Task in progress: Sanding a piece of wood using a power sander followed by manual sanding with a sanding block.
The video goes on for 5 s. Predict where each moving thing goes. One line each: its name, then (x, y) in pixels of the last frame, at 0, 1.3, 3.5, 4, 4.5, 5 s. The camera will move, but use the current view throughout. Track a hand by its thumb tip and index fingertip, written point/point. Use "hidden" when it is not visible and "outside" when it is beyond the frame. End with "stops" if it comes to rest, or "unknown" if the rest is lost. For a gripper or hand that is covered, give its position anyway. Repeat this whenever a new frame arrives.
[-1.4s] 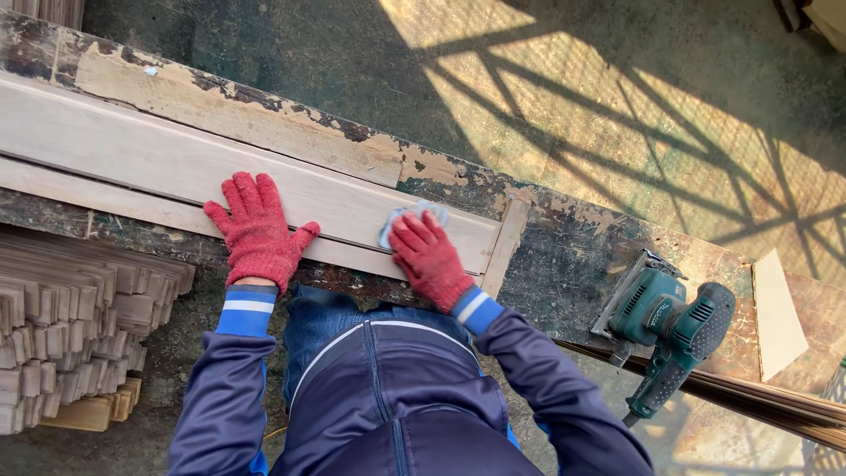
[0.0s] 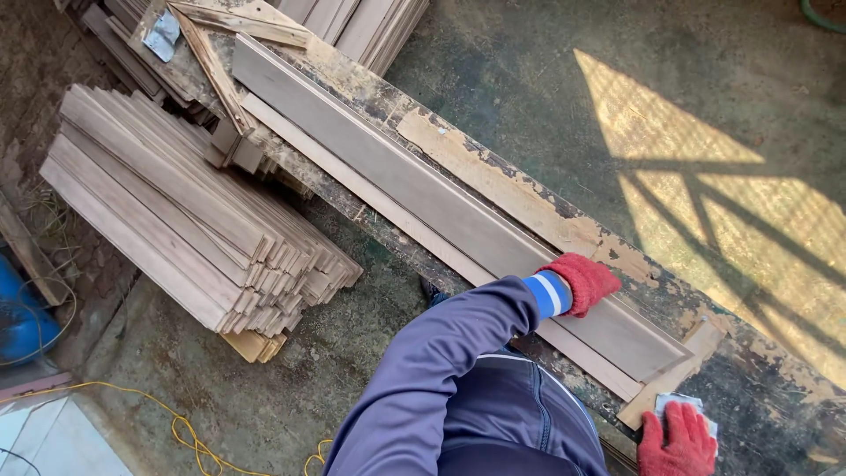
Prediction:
long pale wooden plank: (449, 214) (446, 206) hidden hidden (317, 182) (379, 179)
light blue sandpaper pad: (683, 415) (681, 407) (668, 357) (560, 276) (491, 222) (546, 265)
right hand: (646, 417)/(670, 409) (638, 435)/(671, 399) (635, 374)/(650, 353) (603, 270)/(589, 266) (528, 218)/(520, 213) (569, 260)/(567, 267)

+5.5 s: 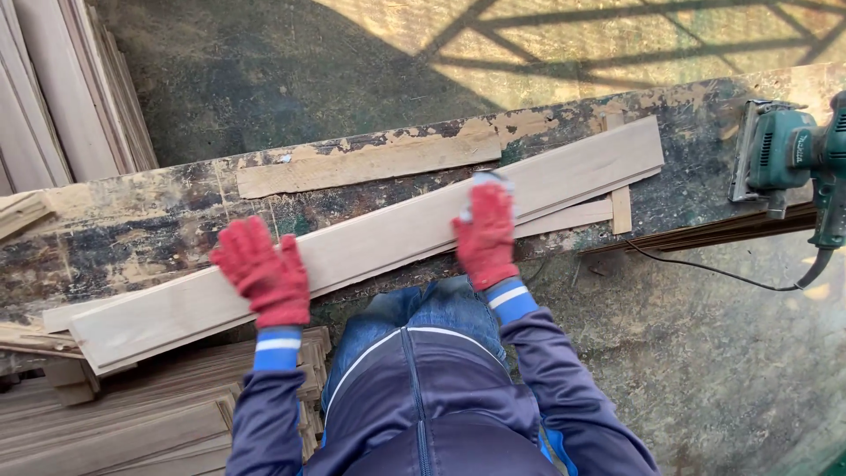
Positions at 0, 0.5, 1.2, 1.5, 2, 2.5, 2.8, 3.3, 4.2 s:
long pale wooden plank: (370, 245) (377, 239) (382, 233) (406, 225) (410, 224) (406, 216) (402, 217) (400, 221) (407, 218)
light blue sandpaper pad: (488, 189) (527, 170) (514, 171) (540, 156) (510, 187) (464, 207) (594, 169) (624, 157) (568, 171)
left hand: (287, 239)/(256, 219) (330, 221)/(298, 201) (347, 209)/(316, 184) (385, 188)/(347, 173) (382, 190)/(346, 175) (387, 184)/(351, 166) (384, 181)/(349, 164) (384, 180)/(348, 166) (380, 190)/(347, 171)
right hand: (449, 224)/(469, 194) (481, 200)/(497, 171) (480, 205)/(493, 174) (512, 189)/(519, 160) (503, 228)/(497, 198) (469, 243)/(461, 219) (558, 202)/(561, 182) (584, 183)/(588, 166) (556, 201)/(554, 178)

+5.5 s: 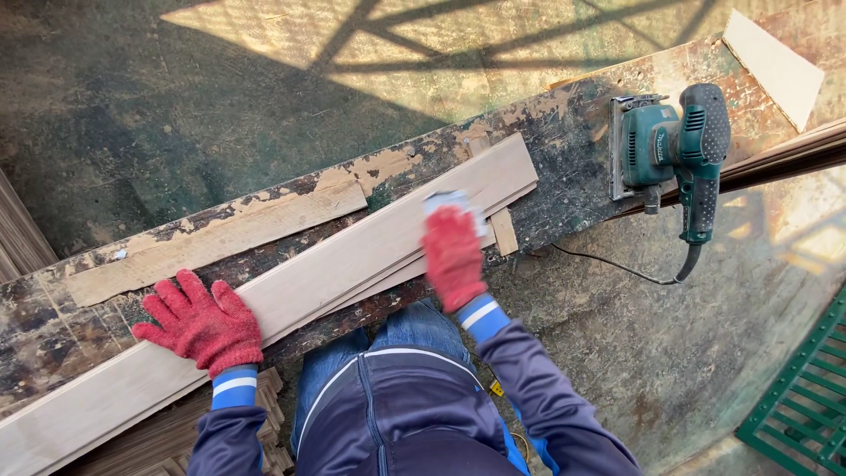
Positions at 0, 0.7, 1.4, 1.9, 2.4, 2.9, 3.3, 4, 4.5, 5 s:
light blue sandpaper pad: (451, 210) (454, 217) (469, 172) (369, 233) (387, 238) (412, 216) (480, 170) hidden hidden (406, 231)
right hand: (429, 235)/(439, 218) (443, 236)/(442, 217) (451, 202)/(448, 189) (366, 266)/(356, 239) (380, 270)/(373, 244) (395, 250)/(396, 222) (465, 196)/(464, 177) (399, 241)/(403, 196) (364, 262)/(359, 217) (372, 255)/(380, 203)

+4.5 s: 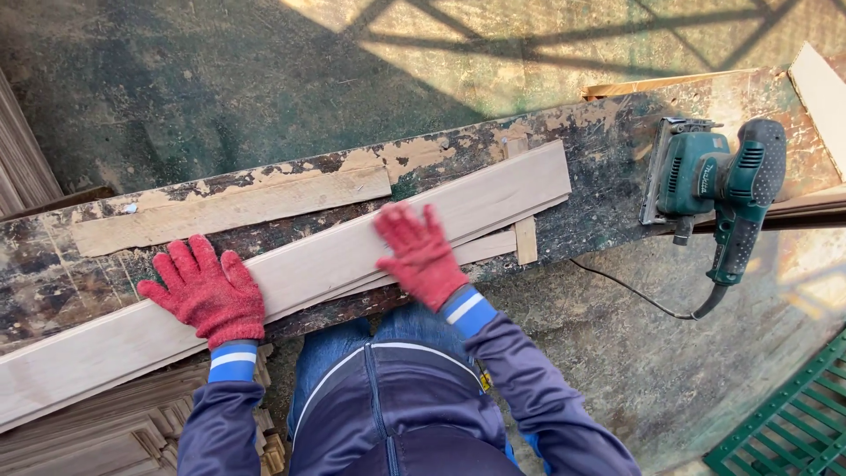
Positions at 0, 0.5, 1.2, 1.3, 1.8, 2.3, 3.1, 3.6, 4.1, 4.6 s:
long pale wooden plank: (271, 282) (270, 282) (269, 283) (268, 284) (267, 284) (268, 284) (249, 288) (204, 293) (222, 292) (225, 284)
light blue sandpaper pad: hidden (428, 236) (518, 196) (530, 190) (503, 213) (500, 198) (538, 182) (347, 267) (311, 251) (527, 207)
left hand: (235, 254)/(196, 237) (235, 252)/(196, 235) (233, 255)/(197, 237) (235, 255)/(197, 239) (233, 257)/(197, 243) (233, 256)/(198, 243) (248, 244)/(211, 225) (236, 244)/(203, 224) (238, 246)/(204, 224) (243, 241)/(180, 233)
right hand: (378, 259)/(381, 214) (388, 255)/(405, 203) (420, 253)/(432, 206) (490, 212)/(516, 172) (472, 237)/(493, 193) (473, 219)/(492, 177) (499, 210)/(528, 171) (337, 316)/(327, 266) (306, 300)/(303, 247) (500, 237)/(519, 196)

